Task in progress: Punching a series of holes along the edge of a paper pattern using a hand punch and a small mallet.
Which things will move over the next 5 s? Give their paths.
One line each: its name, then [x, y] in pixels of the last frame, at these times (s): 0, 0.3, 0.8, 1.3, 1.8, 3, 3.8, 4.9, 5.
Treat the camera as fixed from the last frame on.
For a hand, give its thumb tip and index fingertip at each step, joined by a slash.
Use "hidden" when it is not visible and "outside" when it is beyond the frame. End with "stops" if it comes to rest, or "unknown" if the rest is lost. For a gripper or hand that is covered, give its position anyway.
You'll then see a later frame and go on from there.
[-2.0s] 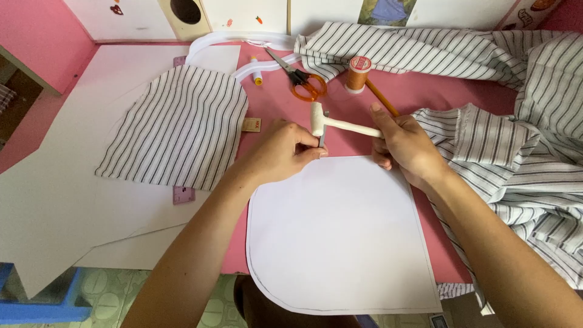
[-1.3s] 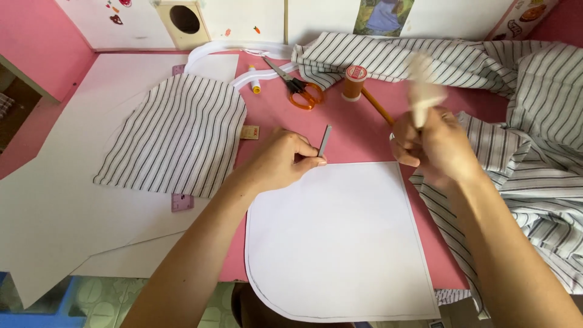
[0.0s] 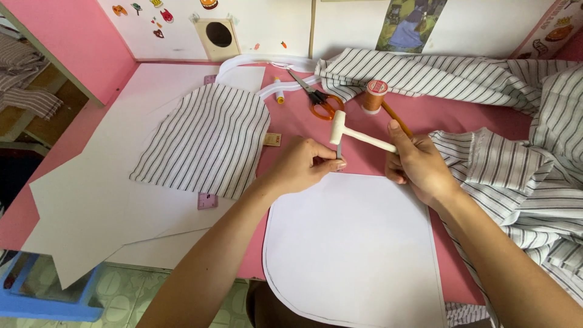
small white mallet: [363, 138] [363, 136] [367, 133] [369, 129] [369, 129] [369, 137] [369, 137] [370, 137] [375, 131]
right hand: [389, 121]/[400, 158] [390, 121]/[403, 158] [391, 120]/[401, 155] [394, 117]/[401, 155] [394, 117]/[400, 156] [387, 122]/[402, 158] [390, 120]/[408, 162] [390, 120]/[408, 162] [394, 115]/[415, 160]

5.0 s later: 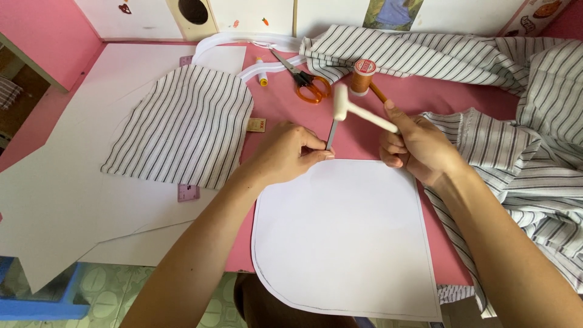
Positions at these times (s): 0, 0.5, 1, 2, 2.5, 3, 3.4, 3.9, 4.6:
small white mallet: [363, 113] [365, 119] [347, 116] [345, 119] [344, 118] [383, 95] [370, 122] [363, 115] [343, 131]
left hand: [326, 156]/[333, 150] [324, 158]/[331, 152] [321, 154]/[328, 148] [322, 153]/[328, 147] [323, 154]/[329, 147] [323, 154]/[328, 147] [325, 155]/[332, 151] [321, 152]/[324, 153] [322, 154]/[322, 147]
right hand: [383, 96]/[404, 143] [390, 109]/[417, 142] [371, 107]/[384, 147] [372, 103]/[385, 145] [370, 104]/[385, 144] [394, 91]/[405, 138] [393, 110]/[410, 139] [372, 108]/[388, 147] [366, 113]/[387, 154]

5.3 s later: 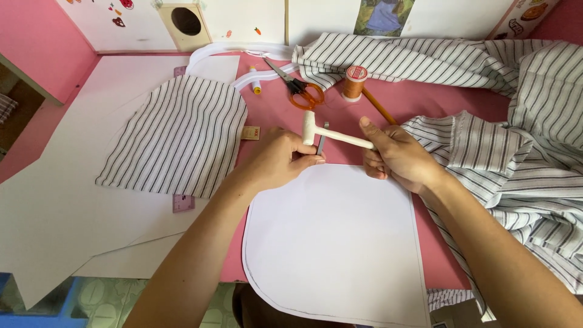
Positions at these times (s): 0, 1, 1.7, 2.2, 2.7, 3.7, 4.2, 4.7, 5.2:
small white mallet: [336, 136] [391, 90] [346, 121] [360, 107] [361, 105] [356, 126] [365, 112] [339, 126] [339, 126]
thin metal hand punch: [322, 142] [322, 141] [312, 126] [317, 135] [321, 139] stops
left hand: [317, 162]/[319, 151] [317, 160]/[322, 157] [313, 153]/[318, 150] [315, 160]/[319, 156] [317, 161]/[322, 158] [321, 159]/[315, 165] [316, 162]/[320, 161] stops
right hand: [358, 118]/[380, 157] [400, 92]/[410, 133] [374, 107]/[385, 147] [385, 99]/[394, 140] [385, 97]/[396, 138] [384, 104]/[405, 142] [379, 96]/[391, 145] [365, 109]/[379, 152] [365, 111]/[380, 152]

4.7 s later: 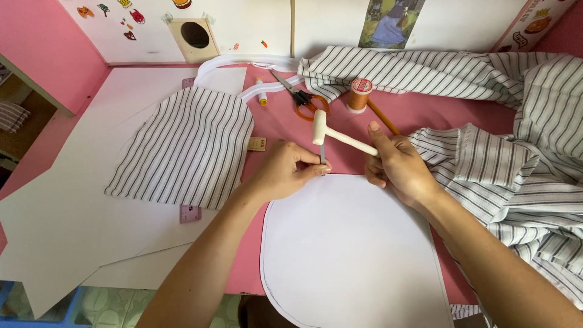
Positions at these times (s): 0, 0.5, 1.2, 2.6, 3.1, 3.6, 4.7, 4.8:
small white mallet: [343, 138] [343, 139] [348, 135] [388, 120] [361, 132] [341, 148] [347, 140] [347, 140]
thin metal hand punch: [322, 155] [324, 153] [328, 154] [328, 154] [324, 150] [312, 131] [326, 153] [326, 153]
left hand: [322, 170]/[325, 173] [320, 171]/[323, 172] [321, 173]/[328, 168] [329, 173]/[323, 178] [323, 172]/[327, 174] [320, 163]/[321, 162] [318, 172]/[327, 165] [318, 172]/[326, 165]
right hand: [370, 123]/[383, 165] [370, 125]/[384, 165] [370, 120]/[383, 164] [401, 117]/[405, 137] [378, 122]/[393, 163] [365, 128]/[384, 166] [369, 126]/[383, 160] [367, 126]/[382, 160]

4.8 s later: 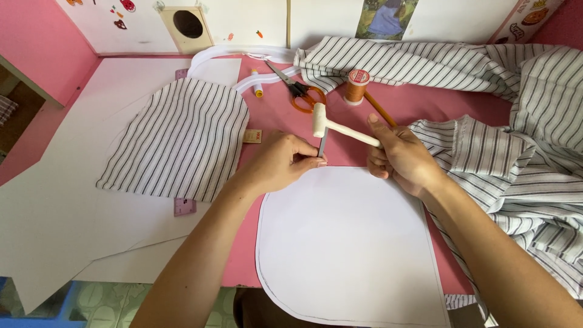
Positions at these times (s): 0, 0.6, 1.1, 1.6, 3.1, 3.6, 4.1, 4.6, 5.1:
small white mallet: [344, 130] [345, 130] [376, 112] [362, 125] [355, 118] stops
right hand: [365, 116]/[379, 151] [367, 116]/[380, 152] [390, 110]/[417, 138] [385, 115]/[407, 144] [373, 105]/[395, 148] stops

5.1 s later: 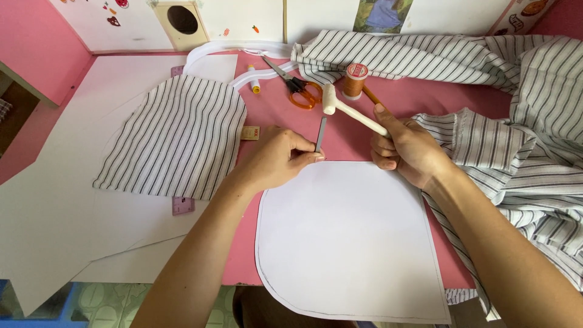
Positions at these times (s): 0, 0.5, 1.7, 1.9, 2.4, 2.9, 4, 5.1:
small white mallet: [353, 113] [353, 113] [353, 113] [353, 113] [406, 89] [360, 123] [346, 119] [346, 120]
right hand: [373, 100]/[392, 143] [373, 101]/[393, 142] [372, 101]/[392, 144] [373, 100]/[391, 142] [389, 99]/[411, 140] [384, 116]/[412, 145] [366, 108]/[382, 145] [368, 110]/[378, 144]

